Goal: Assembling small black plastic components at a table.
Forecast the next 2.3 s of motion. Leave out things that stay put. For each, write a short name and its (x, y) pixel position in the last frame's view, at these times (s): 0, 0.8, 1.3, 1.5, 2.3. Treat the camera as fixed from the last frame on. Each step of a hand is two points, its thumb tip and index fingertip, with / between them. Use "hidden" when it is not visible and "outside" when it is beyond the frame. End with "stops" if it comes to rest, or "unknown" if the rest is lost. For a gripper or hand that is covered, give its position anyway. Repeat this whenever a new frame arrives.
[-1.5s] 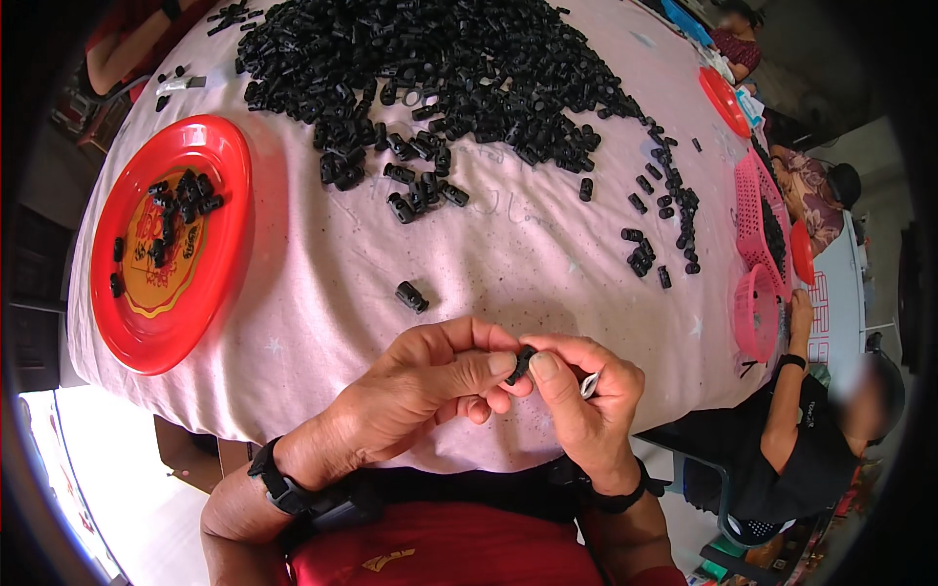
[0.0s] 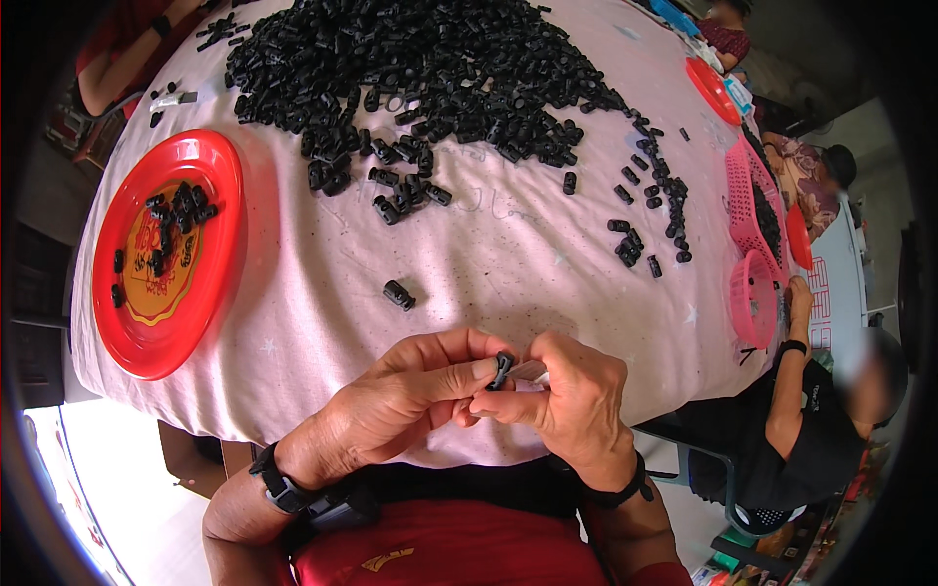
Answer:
small metal trimming blade: (531, 375) (528, 375) (521, 377) (529, 376) (573, 380)
right hand: (468, 409)/(540, 374) (470, 410)/(543, 381) (467, 411)/(536, 384) (469, 412)/(543, 383) (512, 375)/(516, 345)

